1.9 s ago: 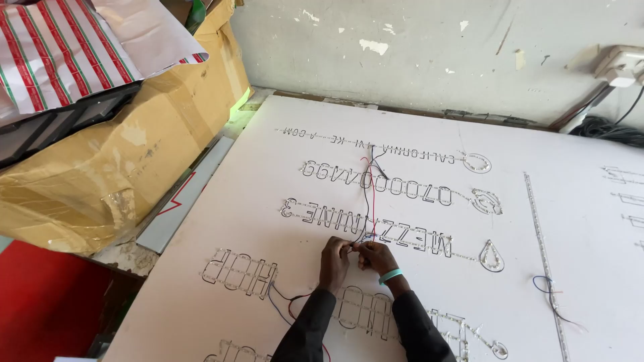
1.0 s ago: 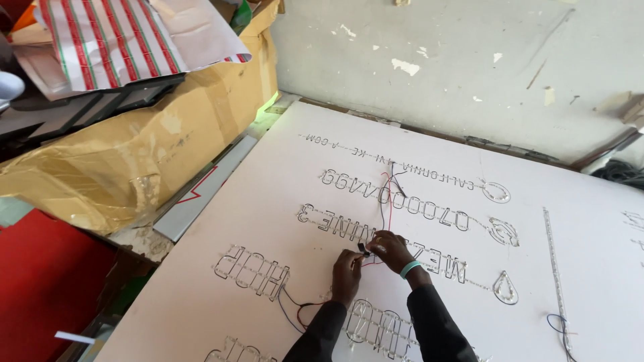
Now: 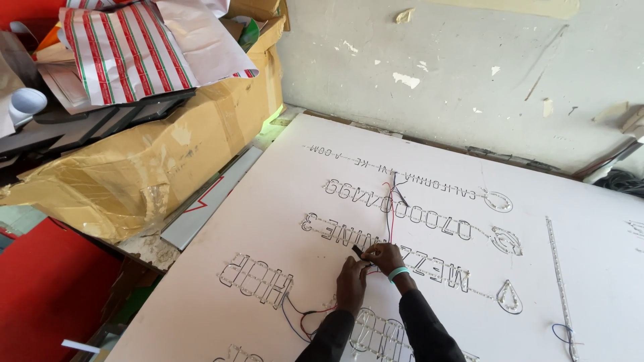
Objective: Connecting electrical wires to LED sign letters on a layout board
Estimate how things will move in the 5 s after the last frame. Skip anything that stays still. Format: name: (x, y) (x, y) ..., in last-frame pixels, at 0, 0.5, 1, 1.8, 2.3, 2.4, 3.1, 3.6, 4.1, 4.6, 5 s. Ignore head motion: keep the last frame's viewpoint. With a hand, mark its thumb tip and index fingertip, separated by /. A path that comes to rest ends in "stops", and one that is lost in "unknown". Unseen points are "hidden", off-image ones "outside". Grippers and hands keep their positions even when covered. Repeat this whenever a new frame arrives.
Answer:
piece of black electrical tape: (358, 251) (368, 260) (369, 259) (369, 253) (370, 259) (370, 258) (366, 247) (366, 255) (362, 258) (361, 251) (363, 253)
left hand: (366, 268)/(367, 260) (367, 263)/(369, 263) (363, 261)/(369, 262) (366, 264)/(368, 256) (359, 255)/(365, 258) (362, 254)/(371, 260) (367, 257)/(365, 244) (357, 253)/(372, 253) (360, 255)/(360, 264) (364, 261)/(361, 250) (362, 260)/(360, 255)
right hand: (361, 256)/(365, 256) (373, 262)/(366, 244) (373, 256)/(368, 255) (365, 249)/(369, 245) (378, 260)/(367, 250) (375, 261)/(369, 250) (362, 243)/(365, 243) (368, 258)/(361, 246) (358, 262)/(357, 251) (361, 247)/(362, 250) (362, 247)/(361, 244)

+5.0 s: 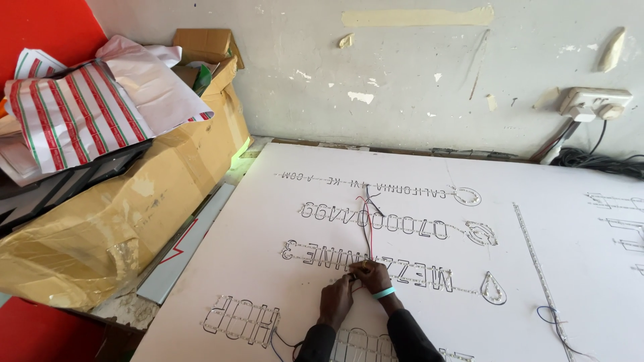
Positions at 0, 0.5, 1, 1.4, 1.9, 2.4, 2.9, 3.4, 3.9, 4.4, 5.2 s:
piece of black electrical tape: (352, 275) (352, 280) (349, 279) (353, 283) (351, 287) (356, 286) (361, 286) stops
thin black wire: (367, 252) (365, 255) (366, 255) (365, 255) (364, 259) (366, 259) (365, 257) (353, 300) stops
left hand: (353, 281)/(351, 276) (347, 279)/(353, 285) (353, 287)/(350, 272) (346, 288)/(343, 293) (346, 283)/(347, 295) (355, 290)/(353, 289) (361, 287)/(356, 287) outside outside outside outside
right hand: (351, 268)/(349, 265) (357, 279)/(352, 273) (351, 274)/(352, 273) (360, 278)/(349, 269) (355, 282)/(349, 283) (353, 280)/(354, 281) (361, 282)/(357, 279) outside outside outside outside

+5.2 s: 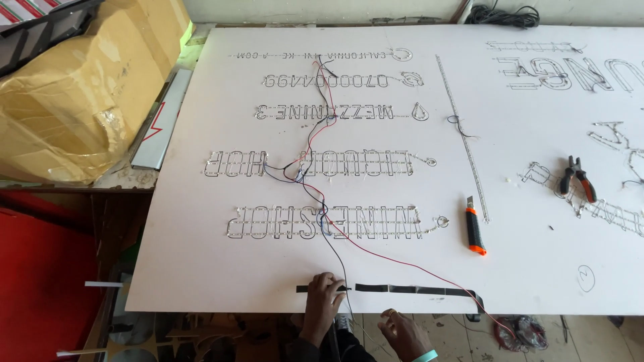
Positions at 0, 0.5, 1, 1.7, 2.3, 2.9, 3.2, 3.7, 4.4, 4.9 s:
piece of black electrical tape: (340, 289) (324, 286) (333, 300) (349, 299) (345, 300) (341, 284) stops
left hand: (345, 294)/(344, 282) (323, 277)/(326, 275) (324, 287)/(331, 284) (347, 293)/(347, 290) (340, 289)/(344, 298) (338, 285)/(339, 288) (340, 283)/(340, 290) (337, 288)/(340, 287) (340, 285)/(340, 283) (343, 288)/(337, 287)
right hand: (379, 321)/(381, 319) (376, 320)/(380, 318) (342, 298)/(345, 292) (349, 294)/(354, 298) (347, 289)/(347, 297) (343, 286)/(342, 284) (344, 289)/(348, 294) stops

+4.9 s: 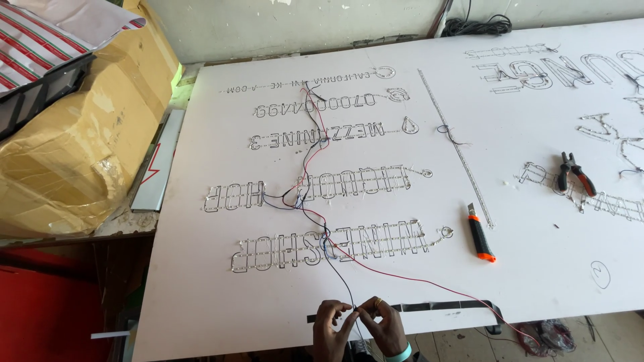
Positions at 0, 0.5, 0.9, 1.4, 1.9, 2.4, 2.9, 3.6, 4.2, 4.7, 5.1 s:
piece of black electrical tape: (355, 311) (354, 316) (359, 324) (364, 329) (364, 326) (350, 229) (342, 157) (325, 160) (329, 161) (331, 154) (327, 144)
thin red wire: (314, 155) (314, 155) (314, 155) (314, 155) (314, 155) (314, 155) (314, 155) (330, 150) (331, 142) (331, 145) (327, 133)
left hand: (356, 311)/(350, 310) (347, 310)/(350, 313) (355, 317)/(355, 319) (360, 322)/(360, 326) (360, 321)/(364, 329) (343, 232)/(347, 235) (325, 155)/(320, 154) (316, 158)/(318, 160) (323, 152)/(323, 150) stops
right hand: (358, 308)/(360, 313) (355, 312)/(355, 308) (358, 315)/(357, 313) (363, 315)/(362, 323) (366, 330)/(367, 327) (351, 220)/(352, 227) (342, 153)/(343, 159) (327, 157)/(326, 161) (329, 156)/(328, 161) (330, 152)/(334, 161) (336, 148)/(328, 139)

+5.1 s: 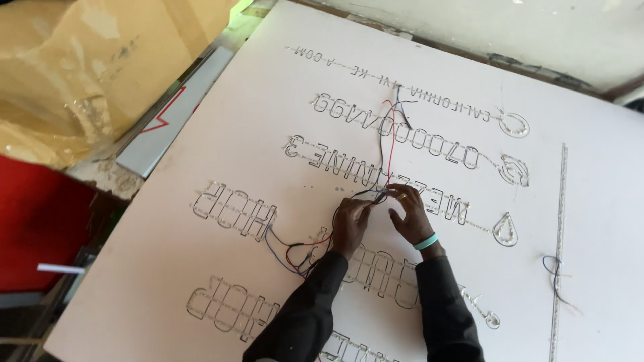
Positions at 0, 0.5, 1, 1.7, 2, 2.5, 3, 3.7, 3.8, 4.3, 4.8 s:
right hand: (388, 208)/(385, 192) (367, 198)/(371, 194) (369, 195)/(374, 191) (382, 202)/(384, 200) (375, 195)/(376, 195) (379, 198)/(378, 191) (387, 201)/(387, 201) (380, 193)/(386, 196) (392, 198)/(386, 200) (380, 202)/(380, 199) (379, 199)/(385, 204)

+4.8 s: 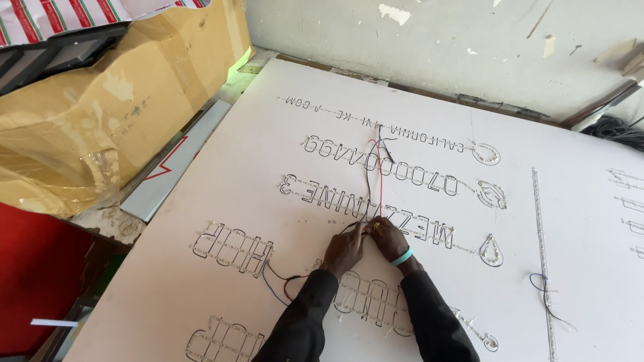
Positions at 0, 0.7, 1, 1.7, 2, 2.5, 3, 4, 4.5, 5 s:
piece of black electrical tape: hidden hidden outside outside outside outside outside (364, 345) (404, 175) (392, 135)
thin black wire: (344, 230) (344, 230) (344, 230) (344, 230) (344, 230) (344, 230) (344, 230) (344, 230) (344, 230) (360, 194)
thin red wire: (380, 213) (378, 206) (355, 216) stops
left hand: (361, 236)/(364, 227) (364, 225)/(367, 222) (340, 303)/(345, 294) outside outside outside outside (352, 358)/(364, 353) (382, 160)/(383, 159) (369, 145)/(369, 145)
right hand: (365, 228)/(371, 232) (365, 223)/(366, 219) (387, 299)/(386, 298) outside outside outside outside (366, 350)/(364, 354) (405, 167)/(401, 173) (393, 130)/(388, 135)

